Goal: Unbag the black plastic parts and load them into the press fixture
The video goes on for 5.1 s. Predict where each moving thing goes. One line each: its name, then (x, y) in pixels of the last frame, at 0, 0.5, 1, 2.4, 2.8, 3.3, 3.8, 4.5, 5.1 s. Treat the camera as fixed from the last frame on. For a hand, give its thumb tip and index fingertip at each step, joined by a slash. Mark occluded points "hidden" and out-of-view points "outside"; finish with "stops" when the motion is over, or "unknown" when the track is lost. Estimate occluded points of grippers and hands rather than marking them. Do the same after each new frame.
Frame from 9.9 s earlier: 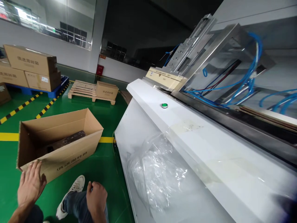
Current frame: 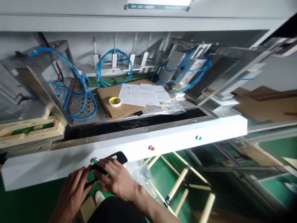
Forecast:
black plastic panel part: (104, 167) (127, 142) (130, 140) (125, 140) (124, 139) (128, 144) (131, 145) (126, 139) (126, 141)
left hand: (90, 180)/(90, 165) (116, 148)/(119, 139) (120, 145)/(124, 136) (104, 147)/(106, 146) (102, 143)/(99, 139) (121, 148)/(120, 137) (119, 150)/(121, 139) (115, 141)/(119, 137) (119, 145)/(119, 135)
right hand: (97, 185)/(93, 172) (131, 153)/(128, 148) (132, 153)/(128, 148) (143, 141)/(137, 137) (139, 138)/(132, 132) (144, 138)/(136, 136) (127, 151)/(122, 144) (124, 140)/(124, 137) (122, 140)/(124, 133)

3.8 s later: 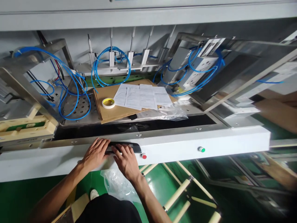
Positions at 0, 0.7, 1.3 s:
black plastic panel part: (120, 148) (115, 142) (116, 143)
left hand: (108, 152)/(111, 140) (105, 142)/(108, 139) (109, 147)/(109, 136)
right hand: (115, 154)/(110, 147) (113, 143)/(115, 139) (112, 143)/(115, 135)

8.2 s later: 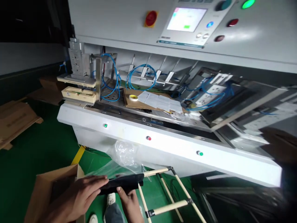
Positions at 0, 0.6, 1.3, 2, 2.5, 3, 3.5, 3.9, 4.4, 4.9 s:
black plastic panel part: (119, 184) (134, 141) (136, 137) (139, 134) (147, 133) (136, 124) (98, 112) (85, 98) (83, 89) (85, 90)
clear plastic wrapping bag: (109, 172) (112, 132) (131, 132) (129, 127) (132, 135) (127, 135) stops
left hand: (95, 187)/(110, 179) (125, 114)/(125, 118) (126, 114)/(124, 114) (122, 103)/(120, 104) (126, 126)/(127, 122) (124, 119)/(127, 123) (87, 115)/(90, 107) (72, 109)/(62, 103) (93, 127)/(92, 119) (85, 111)/(86, 109)
right hand: (118, 184)/(115, 176) (138, 138)/(135, 132) (143, 131)/(140, 131) (147, 127)/(145, 130) (154, 127)/(153, 129) (139, 122)/(140, 122) (105, 112)/(108, 96) (88, 100)/(89, 95) (84, 85)/(87, 85) (90, 85)/(92, 87)

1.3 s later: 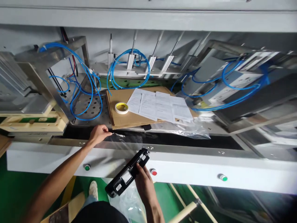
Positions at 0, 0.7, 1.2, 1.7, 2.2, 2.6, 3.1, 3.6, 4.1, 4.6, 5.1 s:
black plastic panel part: (128, 172) (132, 170) (143, 171) (124, 165) (61, 152) (40, 127) (35, 111) (40, 111) (48, 114) (46, 114) (38, 118)
clear plastic wrapping bag: (123, 142) (120, 141) (125, 148) (120, 149) stops
left hand: (111, 133)/(108, 133) (99, 128)/(97, 127) (111, 156)/(113, 148) (101, 168)/(110, 163) (38, 169)/(41, 152) (8, 166)/outside (64, 167)/(61, 156) (46, 148)/(48, 141) (33, 117)/(32, 112) (29, 116)/(29, 112) (69, 176)/(71, 169)
right hand: (137, 163)/(133, 157) (141, 159)/(139, 158) (153, 161)/(151, 159) (127, 163)/(131, 151) (68, 159)/(67, 128) (43, 132)/(46, 121) (32, 108)/(40, 105) (43, 104)/(50, 103) (55, 121)/(58, 112) (56, 123)/(58, 114) (86, 179)/(78, 175)

